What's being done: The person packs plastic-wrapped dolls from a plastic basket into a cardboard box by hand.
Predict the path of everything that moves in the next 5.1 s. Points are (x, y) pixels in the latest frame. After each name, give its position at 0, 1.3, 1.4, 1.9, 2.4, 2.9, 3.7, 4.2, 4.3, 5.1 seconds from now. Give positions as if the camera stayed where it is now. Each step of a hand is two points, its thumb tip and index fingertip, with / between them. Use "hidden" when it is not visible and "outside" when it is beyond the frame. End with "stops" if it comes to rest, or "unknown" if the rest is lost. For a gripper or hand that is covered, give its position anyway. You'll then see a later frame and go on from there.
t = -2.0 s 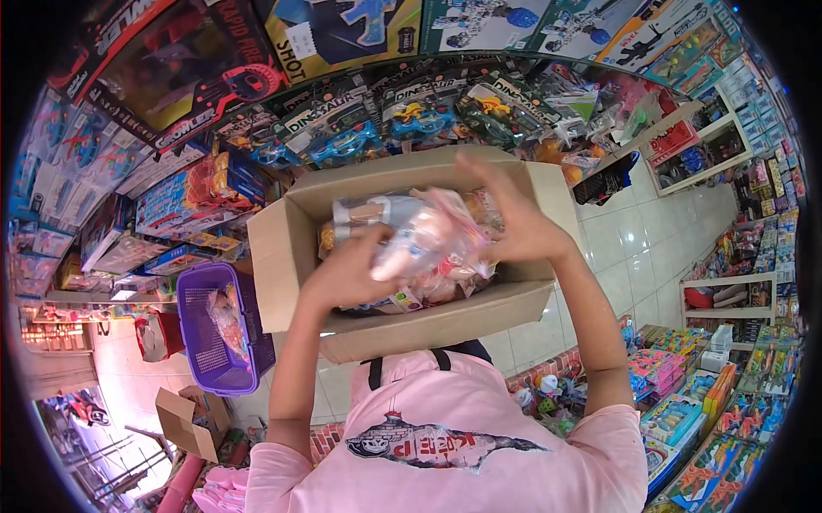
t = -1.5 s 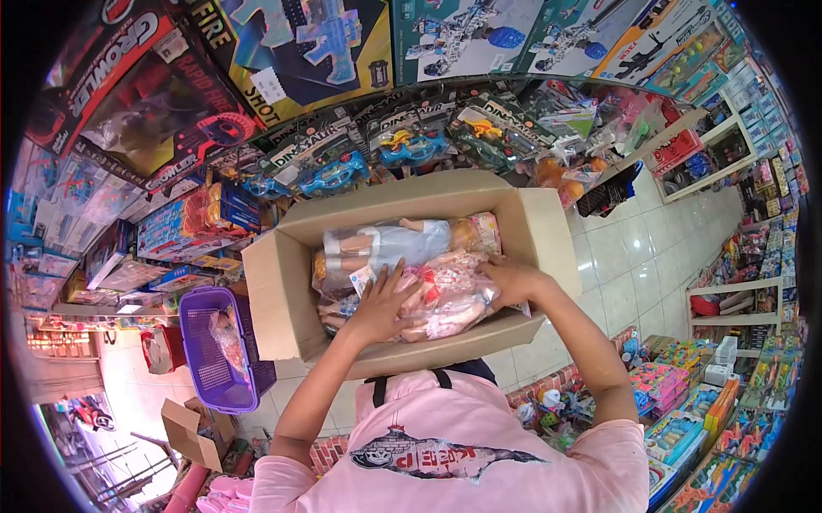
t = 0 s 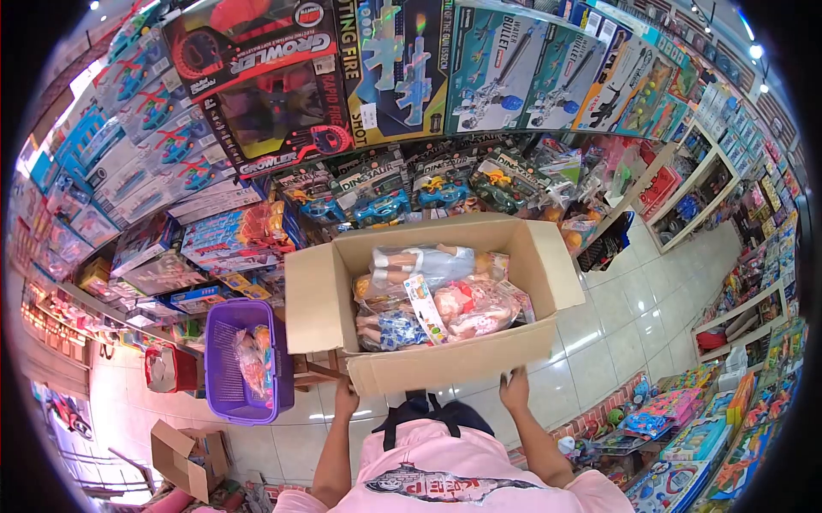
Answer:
wrapped doll in white top and floral skirt: (248, 364) (248, 364) (248, 364) (248, 364) (248, 364) (253, 363) (203, 368) (183, 385) (185, 387) (196, 387)
wrapped orange-haired doll in teal dress: (266, 357) (266, 357) (266, 357) (266, 357) (266, 357) (266, 357) (266, 357) (264, 358) (269, 362) (250, 370)
left hand: (355, 384)/(353, 380) (324, 494)/(326, 496) (317, 497)/(320, 498) (280, 483)/(285, 485) (199, 397)/(201, 394) (250, 380)/(256, 383) (189, 371)/(197, 364) (172, 381)/(181, 378) (174, 384)/(182, 381) (184, 383)/(192, 378)
right hand: (504, 377)/(513, 371) (454, 449)/(458, 452) (439, 453)/(444, 456) (368, 435)/(373, 435) (245, 363)/(245, 359) (255, 374)/(259, 370) (207, 378)/(212, 374) (240, 375)/(255, 361) (252, 379)/(266, 360) (255, 400)/(255, 385)

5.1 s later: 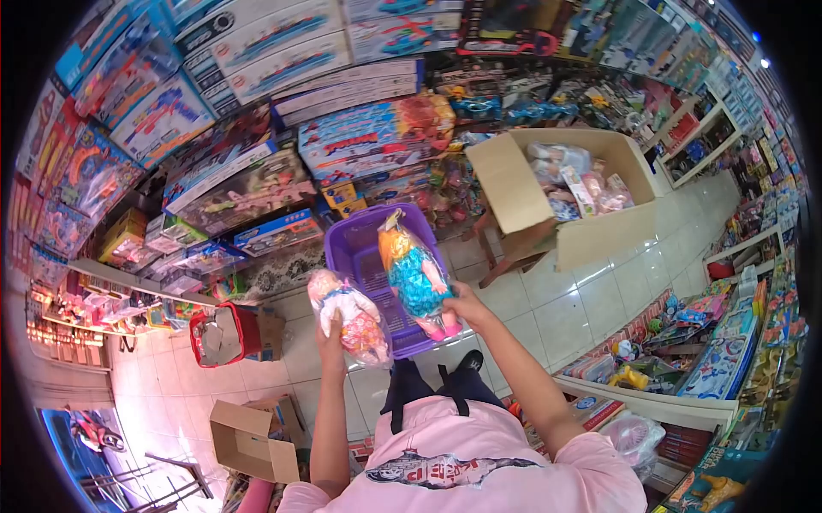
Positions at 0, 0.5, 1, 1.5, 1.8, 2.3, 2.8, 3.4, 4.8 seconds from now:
wrapped doll in white top and floral skirt: (348, 318) (489, 303) (531, 257) (521, 183) (511, 177) (495, 196) (526, 178) (574, 169) (555, 179)
wrapped orange-haired doll in teal dress: (415, 278) (552, 294) (609, 287) (619, 226) (609, 187) (560, 223) (551, 229) stops
left hand: (336, 316)/(338, 308) (491, 304)/(480, 289) (540, 253)/(527, 238) (522, 169)/(513, 165) (510, 162)/(502, 159) (495, 191)/(476, 189) (534, 173)/(508, 175) (586, 157)/(575, 142) (527, 231)/(526, 237)
right hand: (445, 306)/(437, 290) (593, 345)/(590, 307) (637, 325)/(636, 296) (653, 246)/(645, 224) (650, 192)/(641, 174) (616, 195)/(599, 193) (605, 200)/(591, 197) (594, 156)/(590, 131) (577, 183)/(574, 157)

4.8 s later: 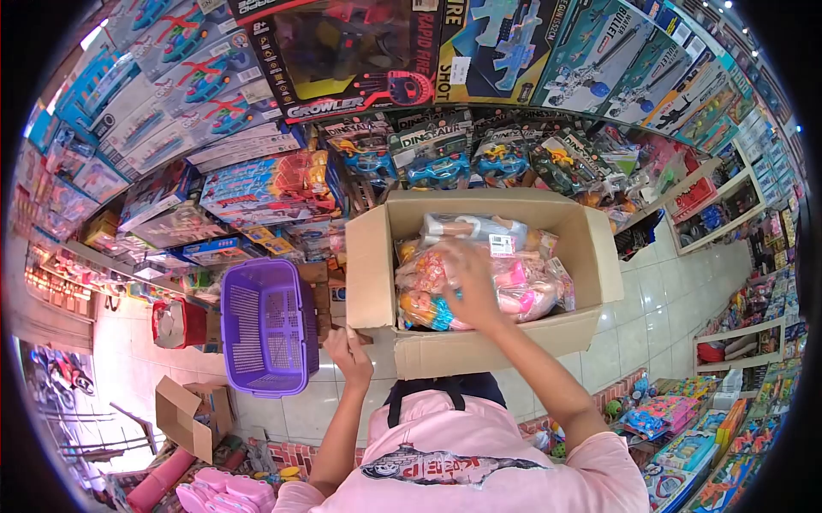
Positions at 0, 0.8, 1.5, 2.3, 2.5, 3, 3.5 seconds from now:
wrapped doll in white top and floral skirt: (430, 269) (471, 254) stops
large cardboard box with green tape: (479, 280) (496, 280) (506, 282) (529, 267) (519, 258) (510, 254) (514, 250)
left hand: (357, 332)/(359, 336) (418, 318)/(419, 304) (399, 352)/(391, 342) (442, 335)/(414, 308) (439, 302)/(419, 278) (434, 282)/(415, 272) (435, 274)/(397, 254)
right hand: (442, 287)/(444, 252) (443, 302)/(450, 269) (528, 325)/(536, 302) (600, 316)/(618, 286) (582, 296)/(594, 269) (580, 287)/(587, 263) (652, 266)/(647, 259)

